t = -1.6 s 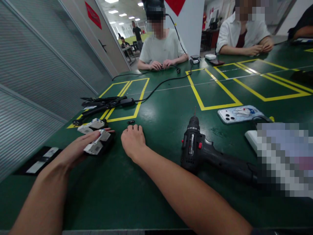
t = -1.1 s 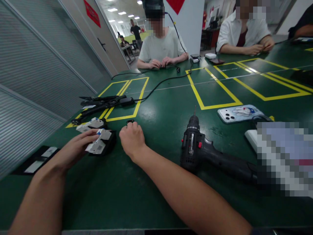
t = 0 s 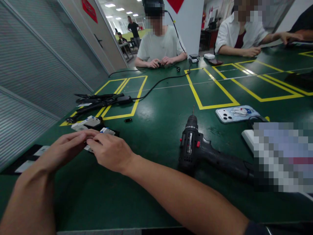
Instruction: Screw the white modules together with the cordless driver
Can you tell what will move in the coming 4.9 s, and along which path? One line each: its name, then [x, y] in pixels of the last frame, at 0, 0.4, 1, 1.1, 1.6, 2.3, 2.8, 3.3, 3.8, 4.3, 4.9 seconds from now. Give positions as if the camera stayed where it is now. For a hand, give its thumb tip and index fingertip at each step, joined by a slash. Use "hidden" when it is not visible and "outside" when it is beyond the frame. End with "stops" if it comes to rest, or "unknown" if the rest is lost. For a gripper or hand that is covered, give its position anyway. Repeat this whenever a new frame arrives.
white module on black base: [100, 138] [101, 137] [100, 139] [100, 139] [100, 138] [99, 140] [98, 140] [100, 138] [108, 133] [112, 128] [114, 127]
left hand: [89, 136]/[98, 133] [89, 140]/[96, 133] [97, 137]/[100, 133] [96, 137]/[100, 133] [98, 137]/[99, 133] [98, 137]/[99, 135] [95, 142]/[97, 135] [99, 140]/[102, 132] [106, 136]/[107, 126] [113, 133]/[117, 128] [112, 134]/[117, 127]
right hand: [93, 145]/[90, 142] [98, 143]/[93, 138] [102, 140]/[99, 134] [102, 140]/[100, 133] [104, 138]/[104, 136] [103, 140]/[102, 137] [102, 141]/[103, 138] [103, 138]/[103, 135] [108, 131]/[123, 124] [114, 128]/[121, 123] [114, 128]/[122, 123]

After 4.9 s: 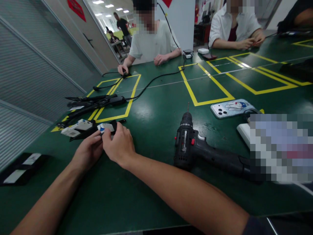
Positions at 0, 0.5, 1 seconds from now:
white module on black base: [107, 129] [102, 131] [95, 134]
left hand: [105, 137]/[110, 129] [102, 136]/[106, 133] [101, 137]/[106, 135]
right hand: [106, 131]/[115, 124] [102, 134]/[111, 122] [99, 135]/[105, 122]

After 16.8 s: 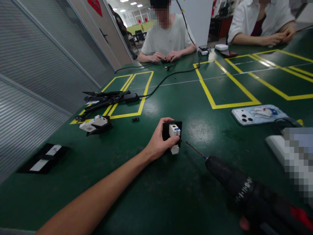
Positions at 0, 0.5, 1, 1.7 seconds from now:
left hand: [180, 138]/[174, 123] [177, 135]/[173, 124] [179, 132]/[176, 123] [175, 129]/[175, 119]

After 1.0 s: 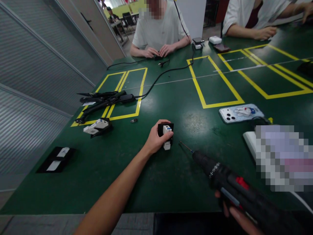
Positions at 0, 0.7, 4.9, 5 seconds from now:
white module on black base: [167, 134] [170, 135] [167, 141] [168, 142]
black cordless driver: hidden [234, 186] [239, 177] [240, 178]
left hand: [173, 133]/[170, 124] [169, 130]/[170, 121] [168, 147]/[167, 140] [169, 147]/[167, 141]

